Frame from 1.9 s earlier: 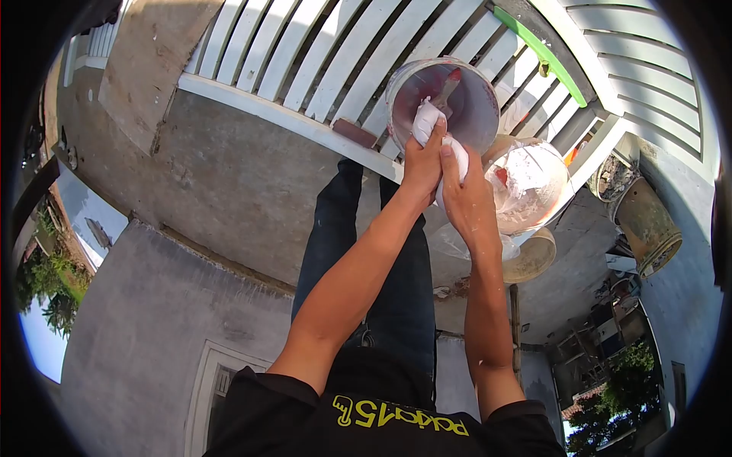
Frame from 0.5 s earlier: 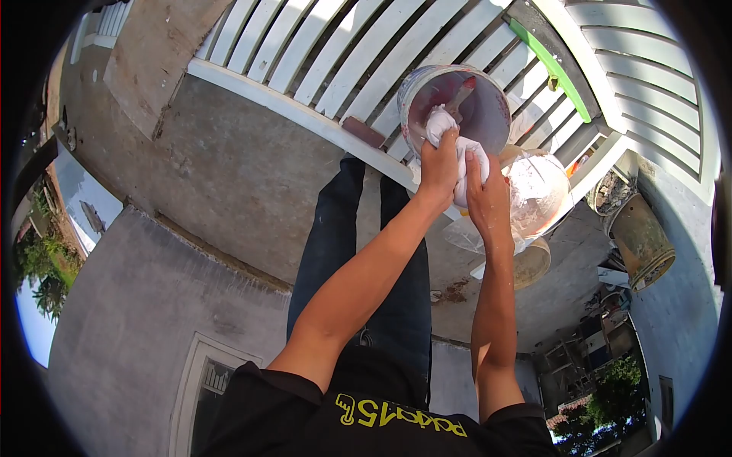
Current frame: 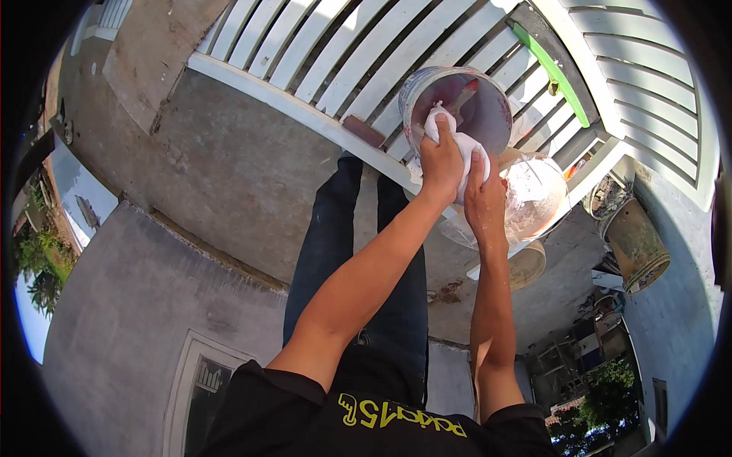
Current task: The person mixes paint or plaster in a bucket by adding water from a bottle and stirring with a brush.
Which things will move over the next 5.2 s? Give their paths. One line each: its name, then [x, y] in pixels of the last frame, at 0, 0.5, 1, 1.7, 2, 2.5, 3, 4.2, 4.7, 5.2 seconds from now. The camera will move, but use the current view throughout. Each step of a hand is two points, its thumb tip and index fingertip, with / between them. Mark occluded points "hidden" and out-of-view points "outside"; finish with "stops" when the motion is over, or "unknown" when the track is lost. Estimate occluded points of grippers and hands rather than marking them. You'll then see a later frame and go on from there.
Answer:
plastic bag of white paint: [461, 147] [460, 147] [460, 149] [447, 152] [448, 152] [437, 157] [447, 158] [457, 140] [449, 146] [445, 155]
left hand: [440, 114]/[452, 121] [436, 115]/[449, 123] [436, 116]/[446, 121] [424, 113]/[443, 123] [429, 114]/[444, 122] [427, 129]/[436, 127] [455, 151]/[450, 144] [449, 158]/[454, 136] [450, 166]/[437, 144] [403, 152]/[400, 147]
right hand: [477, 153]/[474, 155] [478, 155]/[468, 155] [480, 156]/[467, 156] [462, 159]/[458, 163] [460, 166]/[456, 164] [453, 176]/[449, 165] [453, 179]/[442, 170] [466, 139]/[460, 146] [473, 143]/[465, 142] [468, 157]/[462, 152]

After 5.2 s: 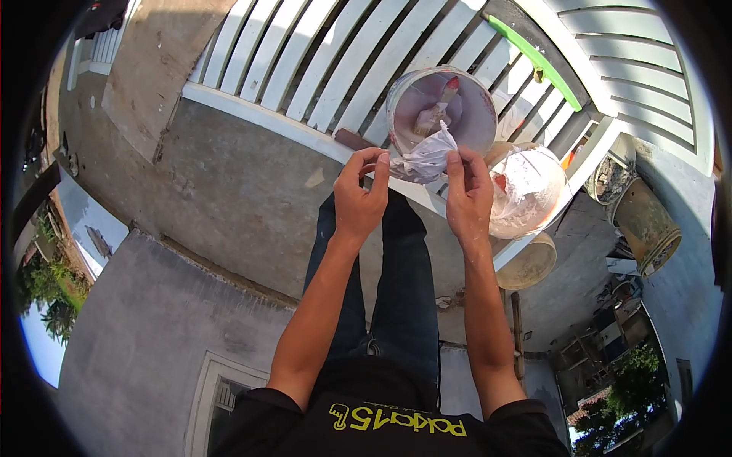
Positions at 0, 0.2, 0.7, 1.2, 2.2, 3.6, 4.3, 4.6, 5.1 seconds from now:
paintbrush with red-tipped handle: [440, 106] [440, 106] [440, 106] [440, 106] [438, 110] [447, 119] [446, 98] [443, 130] [426, 106]
plastic bag of white paint: [428, 155] [422, 164] [437, 211] [533, 230] [507, 186] stops
left hand: [386, 157]/[384, 153] [377, 163]/[375, 159] [365, 176]/[365, 171] [374, 183]/[370, 179] [462, 90]/[446, 79] [465, 139]/[467, 129] [456, 113]/[454, 103] [454, 142]/[446, 129] [438, 122]/[419, 112]
right hand: [451, 155]/[447, 150] [448, 170]/[443, 164] [465, 250]/[469, 242] [559, 269]/[561, 262] [518, 215]/[525, 205] [438, 238]/[438, 228] [434, 242]/[432, 233] [448, 255]/[449, 245] [557, 235]/[555, 231]

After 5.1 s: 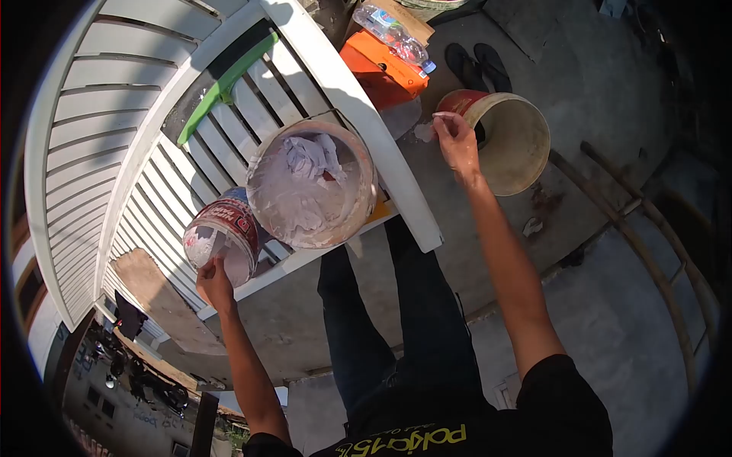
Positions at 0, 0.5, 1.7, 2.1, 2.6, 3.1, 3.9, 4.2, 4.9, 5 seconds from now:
paintbrush with red-tipped handle: [216, 248] [233, 275] [233, 262] stops
clear plastic water bottle: [391, 34] [402, 46] [211, 358] [216, 362] [222, 353] [234, 337] [238, 329] [242, 322] stops
blue bottle cap: [429, 67] hidden [251, 342] [242, 347] [234, 334] [211, 309] [299, 284] stops
left hand: [218, 255]/[216, 259] [230, 274]/[226, 277] [282, 337]/[258, 319] [280, 348]/[262, 328] [276, 341]/[264, 326] [274, 324]/[269, 310] [276, 299]/[279, 295] [278, 292]/[280, 285] [274, 287]/[277, 280] [273, 286]/[277, 279]
right hand: [434, 119]/[434, 115] [413, 65]/[426, 53] [258, 349]/[258, 332] [255, 355]/[247, 338] [241, 338]/[241, 326] [217, 311]/[212, 312] [298, 278]/[293, 279] stops

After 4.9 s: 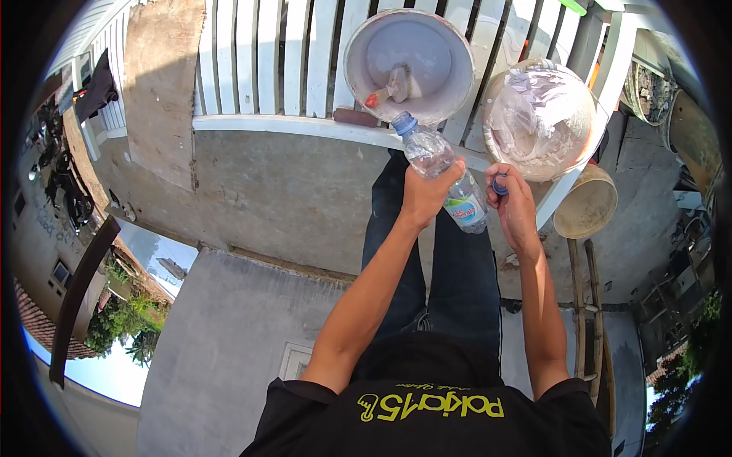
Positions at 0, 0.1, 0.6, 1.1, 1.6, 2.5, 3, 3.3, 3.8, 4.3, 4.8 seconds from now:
clear plastic water bottle: [443, 174] [443, 173] [445, 175] [446, 180] [444, 178] [432, 228] [469, 235] [524, 226] [616, 248] [637, 131] [608, 88]
blue bottle cap: [500, 185] [501, 184] [506, 183] [514, 177] [527, 164] [477, 235] [505, 247] [551, 238] [623, 278] hidden hidden
left hand: [461, 166]/[458, 159] [459, 163]/[458, 158] [460, 165]/[460, 160] [461, 171]/[464, 165] [464, 187]/[454, 165] [413, 236]/[419, 197] [450, 246]/[459, 209] [505, 232]/[515, 201] [584, 261]/[600, 234] [525, 123]/[508, 86] [368, 90]/[343, 87]
right hand: [499, 178]/[488, 171] [500, 178]/[488, 171] [505, 176]/[494, 168] [518, 171]/[502, 161] [534, 165]/[512, 128] [483, 254]/[481, 218] [500, 253]/[515, 237] [566, 225]/[554, 250] [630, 260]/[620, 263] [646, 166]/[630, 162] [613, 123]/[605, 124]

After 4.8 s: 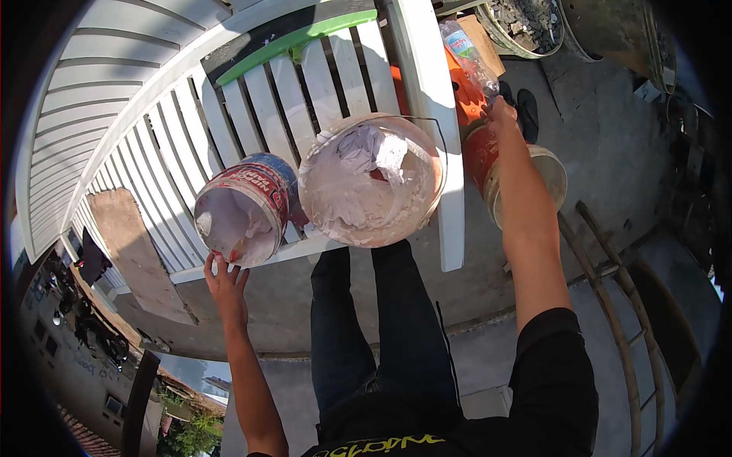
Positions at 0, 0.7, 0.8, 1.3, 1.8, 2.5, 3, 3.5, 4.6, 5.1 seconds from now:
red-and-white paint bucket: [245, 210] [245, 215] [243, 230] [348, 393] [495, 429] [571, 404] [611, 372] [636, 358] [696, 265] [703, 246]
paintbrush with red-tipped handle: [241, 244] [248, 238] [245, 256] [336, 416] [474, 450] [564, 412] [619, 370] [647, 350] [698, 265] [708, 241]
left hand: [217, 259]/[214, 253] [228, 254]/[225, 249] [228, 270]/[224, 266] [316, 428]/[309, 413] outside/[478, 451] [567, 421]/[573, 414] [614, 387]/[619, 377] [639, 372]/[641, 365] [704, 272]/[704, 264] [711, 253]/[711, 246]
right hand: [498, 92]/[492, 99] [469, 283]/[480, 272] [452, 340]/[459, 332] [453, 377]/[455, 368] [503, 456]/[509, 450] [564, 421]/[569, 415] [617, 383]/[619, 376] [646, 362]/[646, 356] [700, 275]/[700, 268] [710, 251]/[708, 247]

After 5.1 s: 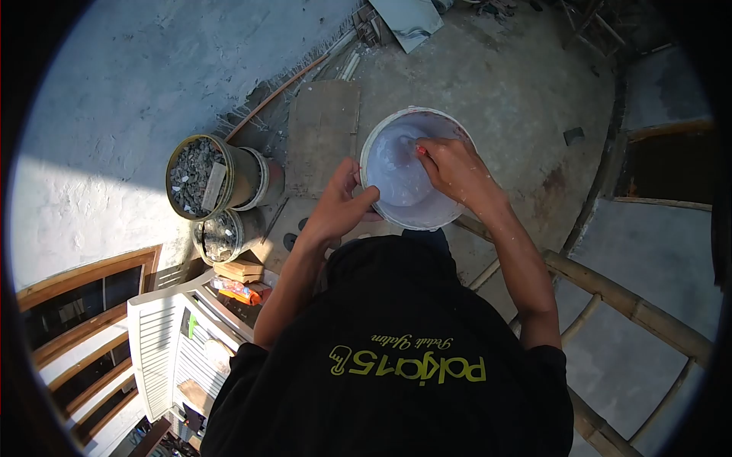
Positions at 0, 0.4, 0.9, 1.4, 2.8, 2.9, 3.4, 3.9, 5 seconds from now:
red-and-white paint bucket: [419, 168] [515, 103] [582, 88] [591, 50] [636, 80] [637, 81] [638, 63] [636, 52] [629, 18]
paintbrush with red-tipped handle: [414, 146] [505, 123] [570, 73] [590, 55] [636, 81] [640, 84] [632, 56] [631, 43] [630, 21]
left hand: [379, 187]/[374, 174] [484, 111]/[477, 101] [560, 76]/[556, 70] [571, 38]/[567, 35] [627, 65]/[626, 61] [629, 66]/[627, 62] [629, 50]/[627, 48] [626, 41]/[625, 40] [622, 12]/[620, 10]
right hand: [422, 155]/[421, 151] [516, 128]/[514, 130] [574, 78]/[570, 79] [596, 57]/[594, 61] [637, 80]/[635, 83] [640, 82]/[638, 86] [634, 56]/[632, 59] [633, 44]/[631, 46] [631, 21]/[630, 23]

